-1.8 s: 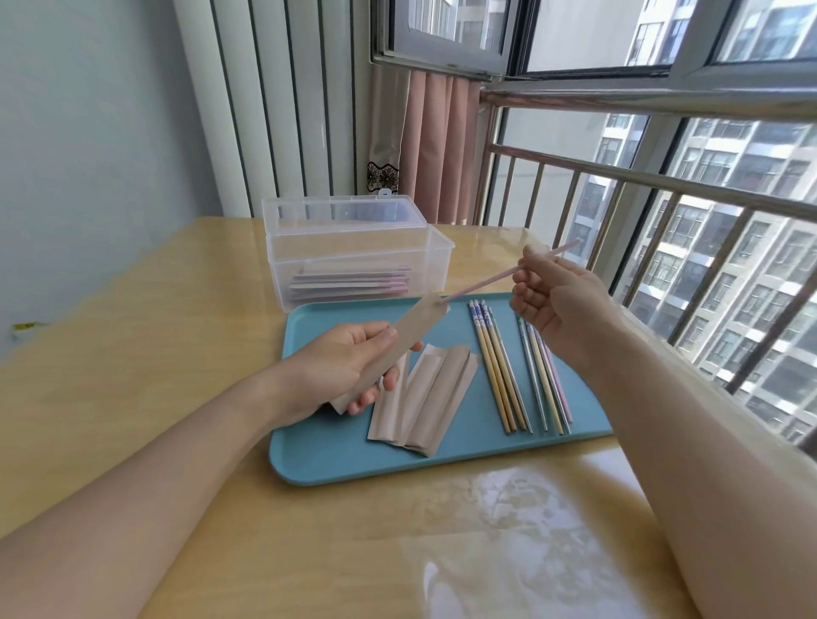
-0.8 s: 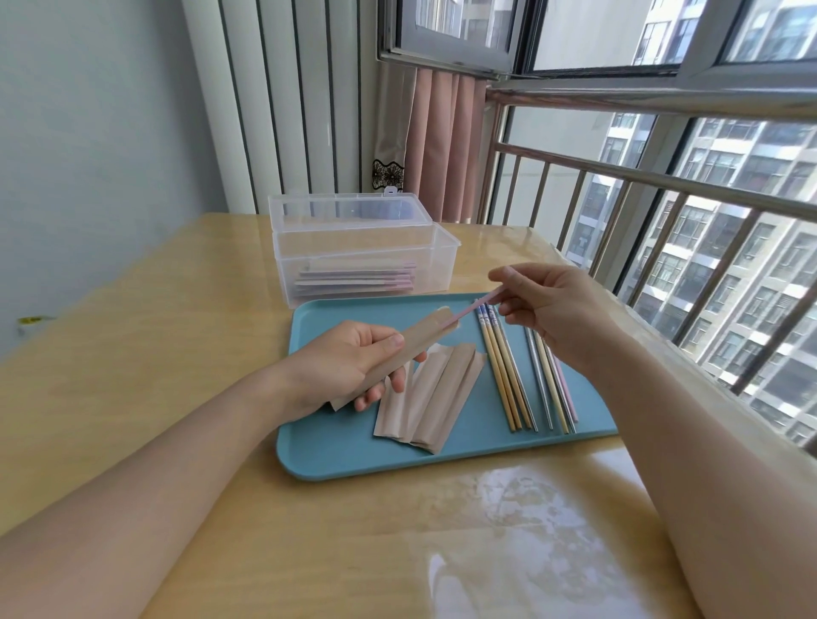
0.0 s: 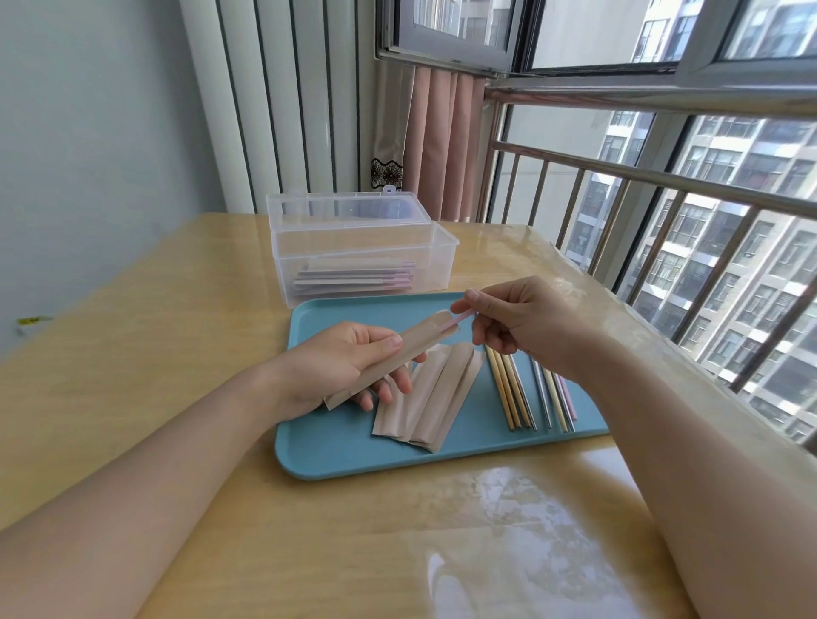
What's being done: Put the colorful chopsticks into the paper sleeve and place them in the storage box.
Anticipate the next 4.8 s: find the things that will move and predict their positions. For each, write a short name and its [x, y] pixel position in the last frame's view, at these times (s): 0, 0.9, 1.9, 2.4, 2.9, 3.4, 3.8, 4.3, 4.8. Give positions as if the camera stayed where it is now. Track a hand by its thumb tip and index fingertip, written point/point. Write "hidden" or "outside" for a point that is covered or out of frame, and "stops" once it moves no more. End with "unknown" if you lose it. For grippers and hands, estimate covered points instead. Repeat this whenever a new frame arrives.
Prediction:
brown paper sleeve: [392, 359] [391, 357] [393, 360] [394, 359] [387, 358] [380, 355] [379, 354] [368, 211] [335, 272]
pink chopstick: [428, 336] [425, 333] [425, 331] [427, 331] [421, 330] [413, 329] [408, 330] [393, 210] hidden
pink chopstick: [560, 378] [560, 378] [533, 272] [504, 274] [461, 300] [416, 330] [410, 331] [388, 209] hidden
brown paper sleeve: [389, 403] [389, 403] [389, 403] [389, 403] [389, 403] [389, 403] [389, 403] [389, 403] [393, 374]
left hand: [400, 338]/[422, 361] [400, 332]/[421, 353] [405, 340]/[404, 354] [409, 343]/[409, 354] [404, 337]/[403, 351] [396, 335]/[398, 346] [396, 333]/[399, 346] [324, 280]/[330, 289] [433, 401]/[374, 377]
right hand: [467, 291]/[454, 313] [510, 273]/[510, 308] [533, 260]/[525, 269] [515, 267]/[504, 269] [484, 281]/[484, 266] [466, 292]/[453, 285] [451, 304]/[443, 302] [437, 197]/[437, 201] [479, 342]/[524, 349]

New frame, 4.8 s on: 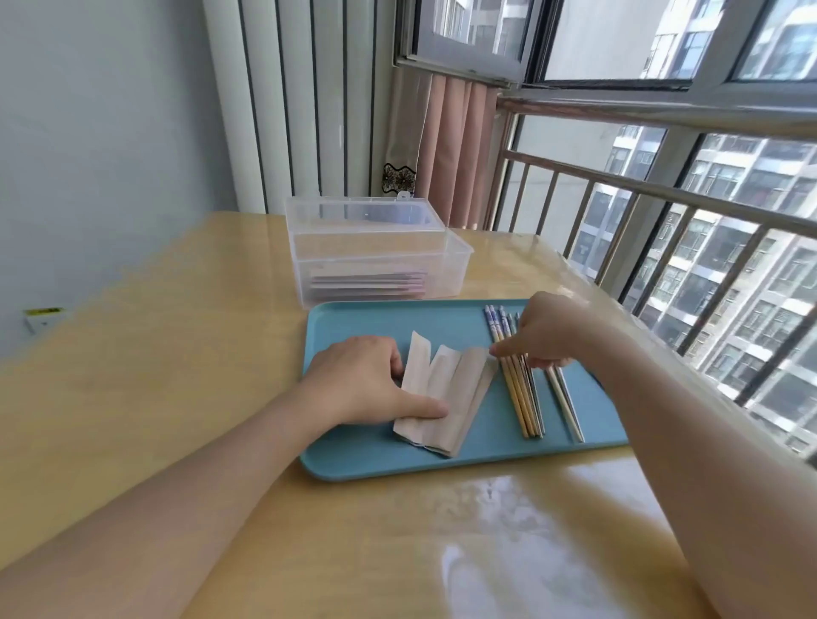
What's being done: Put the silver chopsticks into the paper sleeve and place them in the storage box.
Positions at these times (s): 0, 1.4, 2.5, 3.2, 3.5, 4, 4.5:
brown paper sleeve: [414, 380] [426, 344] [425, 345] [425, 349] [422, 350] stops
silver chopstick: [531, 380] [541, 377] [549, 268] [516, 295] [470, 316] [470, 311] [465, 316]
left hand: [452, 408]/[392, 382] [423, 326]/[445, 353] [420, 328]/[439, 357] [424, 338]/[436, 363] [421, 335]/[437, 359] [419, 333]/[438, 354] [415, 333]/[433, 351]
right hand: [494, 350]/[540, 359] [525, 357]/[554, 356] [542, 265]/[534, 268] [546, 266]/[563, 248] [523, 270]/[511, 267] [511, 348]/[531, 360] [520, 366]/[536, 365]

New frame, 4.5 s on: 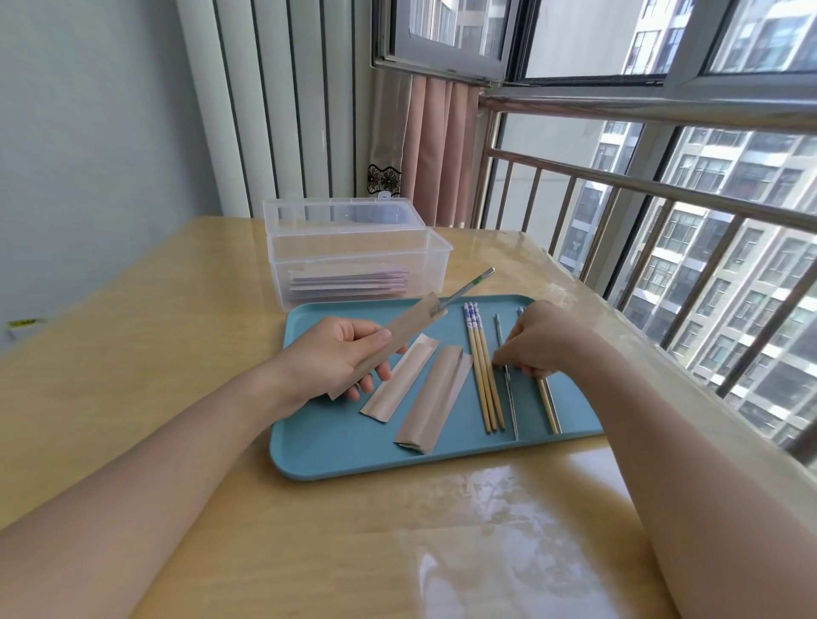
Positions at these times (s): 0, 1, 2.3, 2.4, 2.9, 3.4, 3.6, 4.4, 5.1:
brown paper sleeve: [389, 343] [393, 347] [382, 351] [378, 344] [334, 223] [339, 277] hidden hidden hidden
silver chopstick: [434, 311] [441, 318] [429, 324] [426, 322] [375, 213] [371, 275] hidden hidden hidden
silver chopstick: [507, 375] [524, 255] [433, 325] [430, 323] [377, 215] [374, 277] hidden hidden hidden
brown paper sleeve: [400, 379] [400, 379] [400, 379] [400, 379] [400, 379] [400, 379] [406, 357] [400, 344] [402, 340]
left hand: [389, 330]/[408, 348] [392, 336]/[406, 355] [384, 330]/[399, 348] [369, 298]/[389, 318] [330, 296]/[342, 305] [411, 377]/[383, 359] [390, 361]/[380, 364] [388, 353]/[405, 339] [386, 349]/[409, 345]
right hand: [497, 361]/[513, 359] [523, 255]/[532, 257] [472, 296]/[467, 292] [477, 293]/[473, 290] [421, 199]/[422, 195] [526, 305]/[549, 313] [541, 342]/[576, 346] [521, 343]/[543, 356] [527, 336]/[552, 351]

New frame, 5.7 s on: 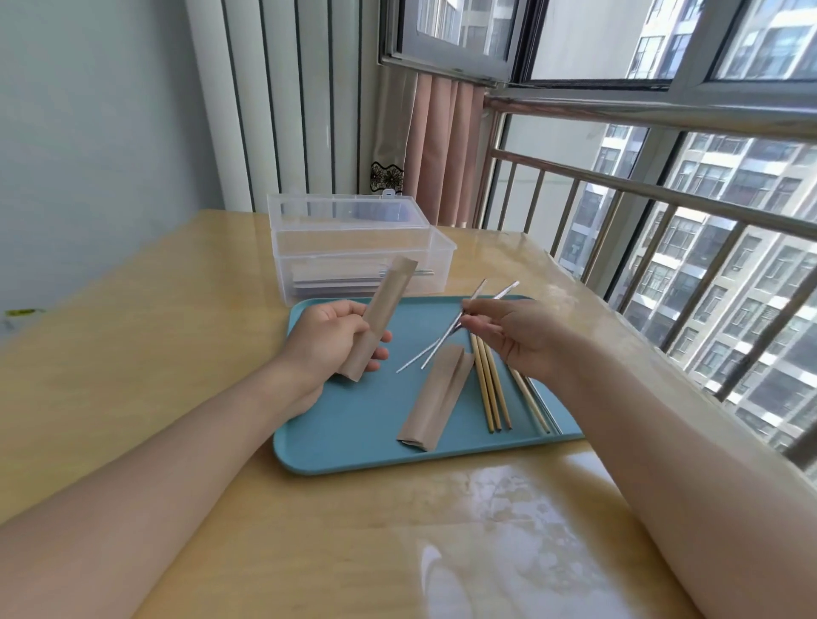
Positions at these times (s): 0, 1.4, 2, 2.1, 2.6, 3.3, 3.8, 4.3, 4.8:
brown paper sleeve: [377, 319] [399, 330] [395, 336] [397, 342] [387, 333] [381, 344] [353, 328] [357, 323] [361, 322]
silver chopstick: [460, 324] [536, 254] [495, 275] [488, 281] [447, 298] [421, 309] [388, 283] [392, 287] [398, 288]
silver chopstick: [454, 324] [397, 360] [397, 360] [397, 360] [397, 360] [397, 360] [414, 374] [452, 225] [456, 239]
left hand: [357, 328]/[379, 326] [379, 329]/[405, 327] [389, 325]/[407, 324] [392, 330]/[408, 330] [380, 318]/[394, 322] [388, 333]/[397, 346] [356, 307]/[369, 318] [362, 309]/[366, 320] [366, 309]/[372, 318]
right hand: [463, 306]/[457, 310] [555, 229]/[540, 237] [500, 258]/[491, 256] [487, 269]/[479, 264] [503, 265]/[492, 264] [476, 268]/[458, 283] [438, 329]/[453, 333] [519, 196]/[510, 203] [510, 206]/[497, 207]

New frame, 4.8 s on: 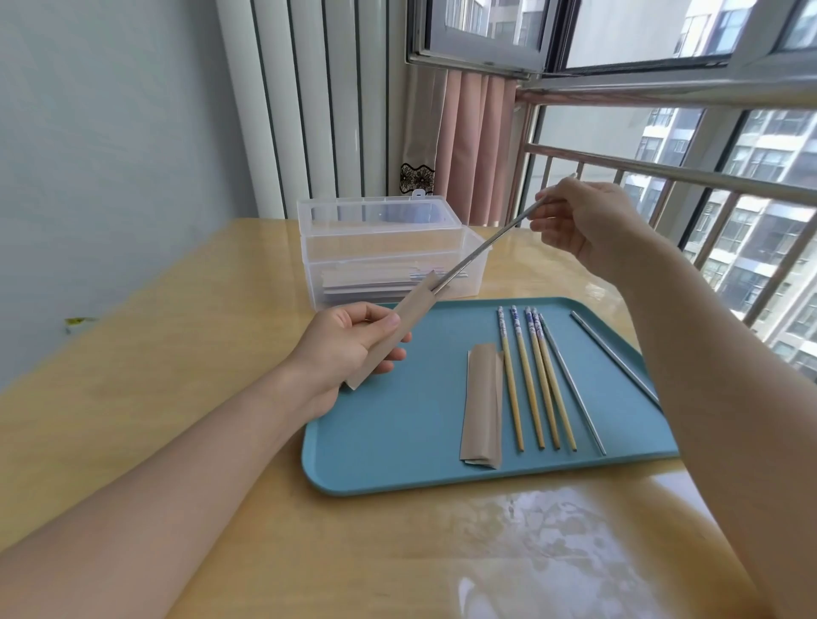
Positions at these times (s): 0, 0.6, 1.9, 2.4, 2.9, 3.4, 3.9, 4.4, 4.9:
brown paper sleeve: [392, 329] [389, 326] [376, 275] hidden hidden hidden hidden hidden hidden
silver chopstick: [431, 292] [427, 286] [398, 269] hidden hidden hidden hidden hidden hidden
silver chopstick: [495, 239] [429, 287] [402, 273] hidden hidden hidden hidden hidden hidden
brown paper sleeve: [481, 405] [481, 405] [481, 405] [466, 377] [450, 310] [461, 318] [470, 311] [436, 341] [437, 341]
silver chopstick: [619, 362] [619, 362] [619, 362] [629, 375] [560, 299] [541, 329] [532, 319] [510, 309] [600, 261]
brown paper sleeve: [497, 410] [497, 410] [497, 410] [472, 385] [458, 382] stops
left hand: [397, 316]/[404, 324] [394, 310]/[400, 316] [504, 406]/[473, 349] [457, 394]/[447, 344] [417, 334]/[423, 342] [431, 337]/[428, 354] [430, 341]/[431, 357] [425, 338]/[449, 359] [422, 333]/[451, 341]
right hand: [552, 200]/[538, 203] [477, 230]/[470, 239] [578, 321]/[610, 320] [592, 330]/[618, 349] [558, 291]/[558, 292] [522, 283]/[495, 279] [521, 275]/[505, 274] [516, 279]/[510, 282] [608, 249]/[602, 251]

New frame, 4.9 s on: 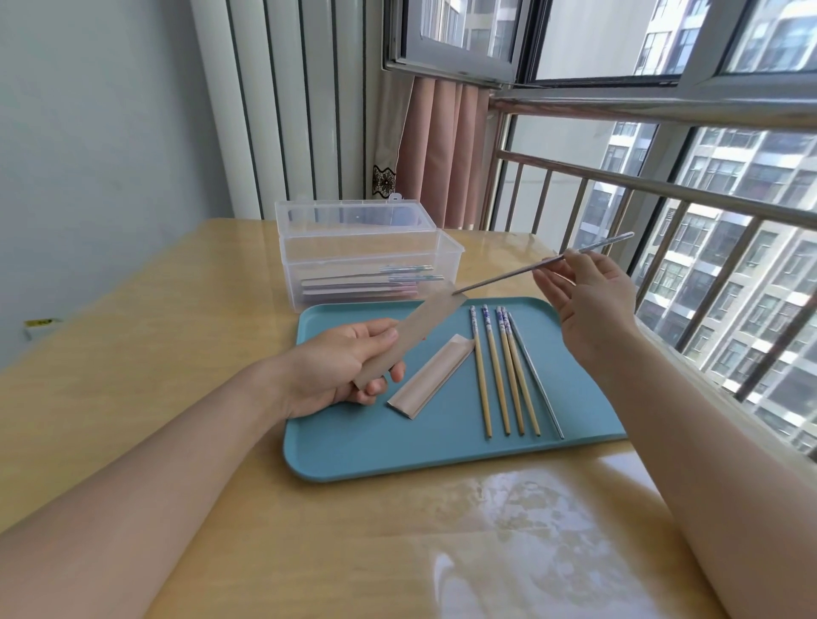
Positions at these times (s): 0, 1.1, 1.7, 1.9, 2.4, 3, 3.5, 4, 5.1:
brown paper sleeve: [410, 336] [406, 344] [384, 333] [389, 346] [404, 350] [405, 351] [402, 349] [398, 352] [351, 279]
silver chopstick: [545, 263] [453, 316] [419, 291] [417, 307] [449, 315] [454, 323] [450, 317] [439, 327] [384, 272]
silver chopstick: [535, 373] [535, 373] [535, 373] [542, 377] [531, 272] [513, 284] [483, 295] [441, 323] [386, 276]
brown paper sleeve: [431, 375] [431, 375] [431, 375] [431, 375] [431, 375] [431, 375] [431, 375] [431, 375] [422, 359]
left hand: [398, 331]/[425, 338] [400, 339]/[423, 359] [390, 325]/[413, 334] [398, 338]/[418, 345] [401, 346]/[417, 350] [405, 349]/[422, 357] [403, 345]/[419, 351] [398, 341]/[415, 349] [411, 376]/[393, 370]
right hand: [567, 253]/[562, 255] [511, 280]/[495, 278] [523, 356]/[551, 363] [531, 364]/[549, 366] [554, 252]/[555, 249] [520, 279]/[516, 272] [509, 279]/[533, 250] [488, 292]/[479, 288] [510, 349]/[538, 357]

